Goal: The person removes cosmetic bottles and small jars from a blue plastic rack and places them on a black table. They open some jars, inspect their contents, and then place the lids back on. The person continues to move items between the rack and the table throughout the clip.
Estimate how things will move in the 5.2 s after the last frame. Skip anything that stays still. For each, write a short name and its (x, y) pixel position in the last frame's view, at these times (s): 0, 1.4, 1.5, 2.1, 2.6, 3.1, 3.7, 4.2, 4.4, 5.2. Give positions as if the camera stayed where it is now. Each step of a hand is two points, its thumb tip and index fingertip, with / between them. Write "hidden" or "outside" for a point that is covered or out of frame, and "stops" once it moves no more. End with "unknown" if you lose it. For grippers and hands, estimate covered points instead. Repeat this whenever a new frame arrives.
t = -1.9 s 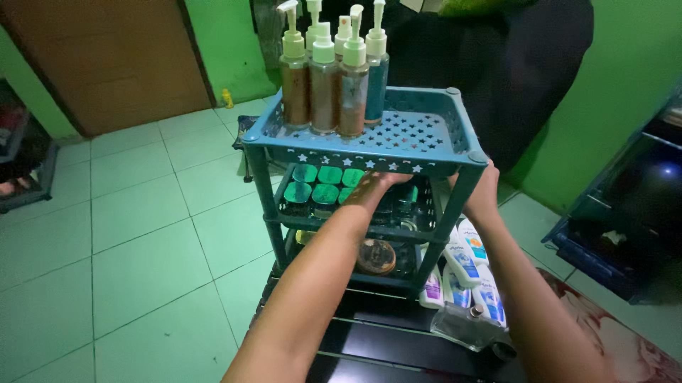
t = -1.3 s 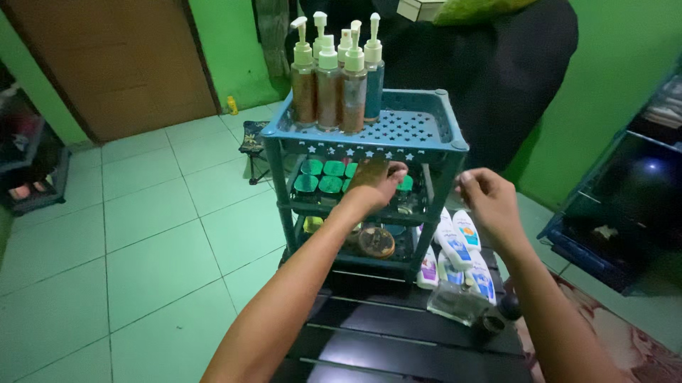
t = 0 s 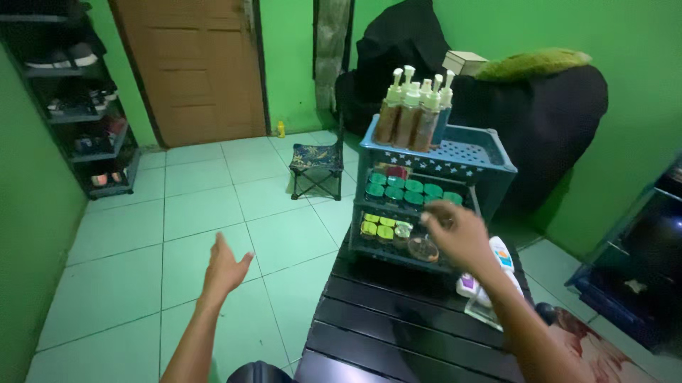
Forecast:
amber pump bottle: (425, 124) (513, 100) (515, 144) (424, 306) (421, 286) (422, 283) (413, 277) stops
brown spray bottle: (407, 120) (407, 120) (407, 120) (407, 120) (407, 120) (407, 120) (407, 120) (409, 116) (409, 119) (454, 119)
left hand: (253, 250)/(218, 228) (386, 148)/(381, 145) (413, 168)/(408, 163) (412, 322)/(420, 296) (404, 293)/(415, 276) (408, 296)/(410, 274) (400, 171)/(394, 144) (399, 145)/(391, 120) (399, 147)/(391, 121) (416, 147)/(405, 116)
right hand: (425, 217)/(428, 207) (513, 103)/(533, 98) (524, 143)/(541, 130) (437, 314)/(428, 309) (430, 326)/(426, 319) (429, 314)/(430, 307) (447, 160)/(449, 156) (410, 109)/(426, 66) (408, 113)/(423, 77) (474, 104)/(497, 89)

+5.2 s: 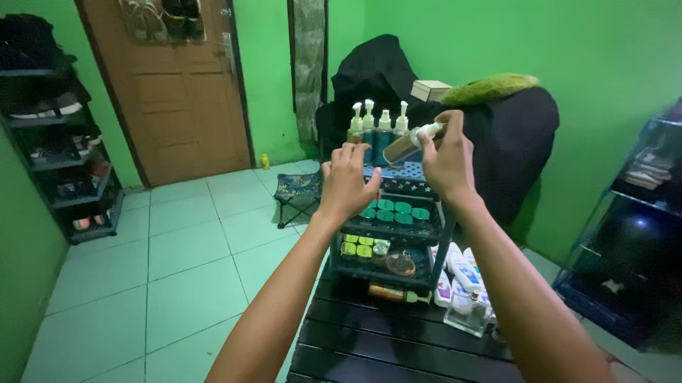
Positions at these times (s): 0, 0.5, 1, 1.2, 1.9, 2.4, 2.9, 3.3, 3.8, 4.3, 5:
brown spray bottle: (407, 146) (417, 221) (369, 277) (339, 278) (330, 284) stops
copper-brown pump bottle: (355, 135) (355, 135) (355, 135) (355, 135) (355, 135) (355, 135) (355, 135) (356, 139) (356, 140) (354, 96) (390, 303)
left hand: (378, 172)/(367, 145) (409, 253)/(408, 231) (374, 297)/(362, 278) (342, 294)/(330, 277) (339, 297)/(310, 277) (353, 241)/(325, 213) (369, 156)/(346, 131) (366, 154)/(345, 140) (364, 147)/(348, 135) (376, 103)/(356, 95) (393, 322)/(388, 294)
right hand: (422, 133)/(439, 119) (433, 208)/(445, 184) (397, 319)/(406, 303) (393, 325)/(397, 316) (383, 315)/(385, 306) (395, 251)/(396, 242) (393, 166)/(397, 157) (384, 170)/(389, 157) (389, 171)/(393, 159) (421, 171)/(425, 161) (415, 298)/(415, 290)

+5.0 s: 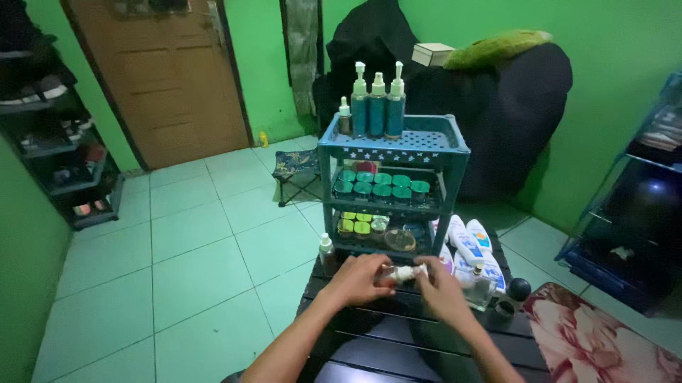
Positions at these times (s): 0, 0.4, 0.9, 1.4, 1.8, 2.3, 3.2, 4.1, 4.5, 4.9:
round gold tin with dark lid: (400, 240) (400, 240) (400, 240) (400, 240) (400, 240) (399, 239) (392, 237) (399, 246) (447, 318) (473, 340)
left hand: (392, 294)/(387, 267) (379, 296)/(378, 273) (371, 291)/(369, 271) (372, 291)/(368, 270) (370, 287)/(365, 267) stops
right hand: (415, 270)/(416, 262) (422, 288)/(430, 285) (422, 290)/(434, 282) (423, 291)/(433, 286) (414, 294)/(421, 285) (387, 248)/(403, 239) (399, 257)/(413, 251) (408, 263)/(408, 243) (459, 346)/(455, 319) (486, 371)/(482, 343)

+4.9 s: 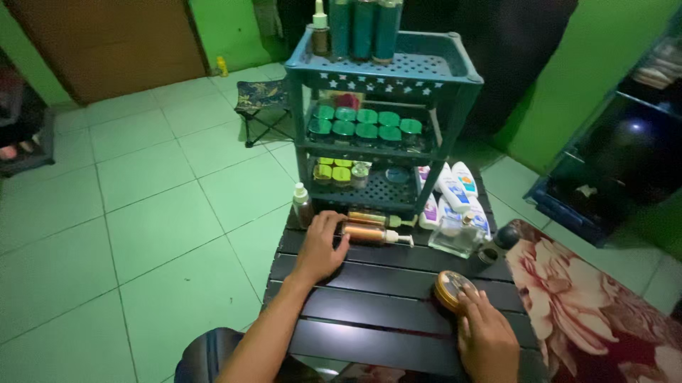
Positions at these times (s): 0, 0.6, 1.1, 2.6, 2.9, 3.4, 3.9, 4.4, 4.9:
round gold tin with dark lid: (454, 290) (451, 292) (473, 297) (485, 301) stops
frosted jar with shiny silver lid: (359, 177) (359, 177) (359, 177) (358, 173) (359, 177) (376, 190) (397, 266) (415, 284) (395, 256)
left hand: (347, 236)/(343, 218) (375, 260)/(382, 244) (407, 283)/(412, 268) (353, 224)/(349, 213) (353, 224)/(350, 215) (356, 223)/(349, 211) (400, 284)/(399, 247) (402, 303)/(407, 272) (394, 274)/(391, 246)
right hand: (465, 319)/(464, 294) (454, 323)/(460, 291) (458, 315)/(484, 299) (349, 179)/(369, 172) (351, 180)/(369, 170) (372, 204)/(388, 190) (417, 272)/(408, 258) (408, 291)/(421, 273) (408, 243)/(416, 227)

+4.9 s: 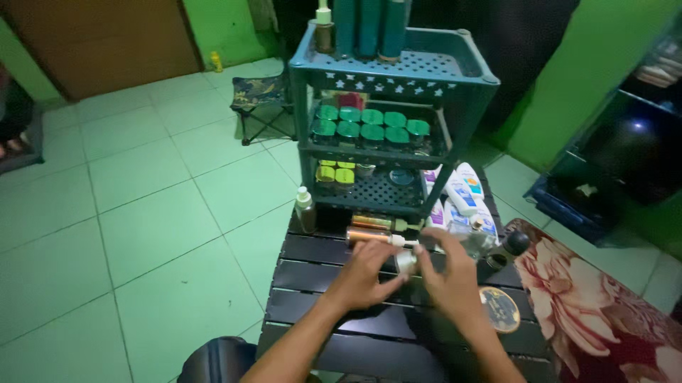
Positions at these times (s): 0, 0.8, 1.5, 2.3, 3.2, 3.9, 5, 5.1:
frosted jar with shiny silver lid: (406, 263) (341, 210) (347, 215) (368, 226) (340, 209) stops
small jar with yellow-green lid: (344, 178) (344, 178) (405, 233) (417, 309) stops
small round white jar: (364, 170) (364, 170) (364, 170) (364, 170) hidden (365, 175) (343, 286) (341, 283)
left hand: (404, 281)/(400, 252) (354, 222)/(338, 213) (356, 227)/(340, 213) (372, 238)/(361, 222) (346, 218)/(340, 210) (346, 220)/(337, 210) (337, 226)/(338, 209) (336, 226)/(335, 209)
right hand: (419, 249)/(427, 232) (341, 187)/(354, 182) (394, 233)/(407, 221) (406, 291)/(425, 259) (368, 185)/(379, 173) (358, 183)/(368, 176) (341, 303)/(344, 267) (338, 300)/(340, 263)

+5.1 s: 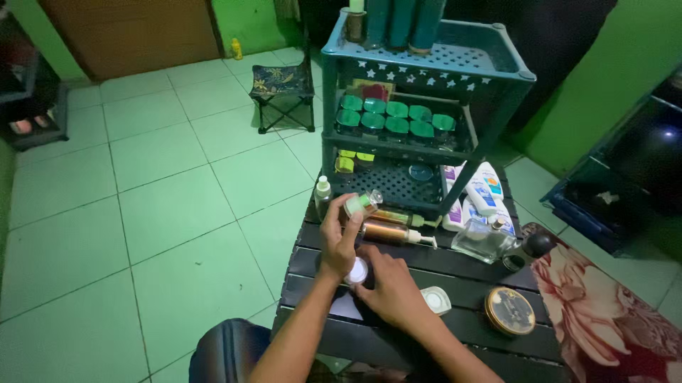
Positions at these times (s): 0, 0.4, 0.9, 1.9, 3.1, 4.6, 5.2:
frosted jar with shiny silver lid: (362, 203) (340, 193) (331, 192) (340, 194) (352, 204) (360, 208) (367, 213)
small jar with yellow-green lid: (365, 157) (365, 157) (365, 157) (380, 170) (456, 254) (443, 254) (417, 276)
left hand: (356, 215)/(356, 198) (336, 206)/(331, 189) (330, 204)/(323, 187) (340, 207)/(331, 190) (352, 216)/(342, 199) (371, 221)/(348, 205) (377, 225)/(361, 201)
right hand: (354, 287)/(358, 252) (361, 255)/(372, 223) (366, 177)/(374, 157) (376, 175)/(380, 169) (438, 261)/(459, 231) (425, 267)/(445, 237) (405, 293)/(418, 256)

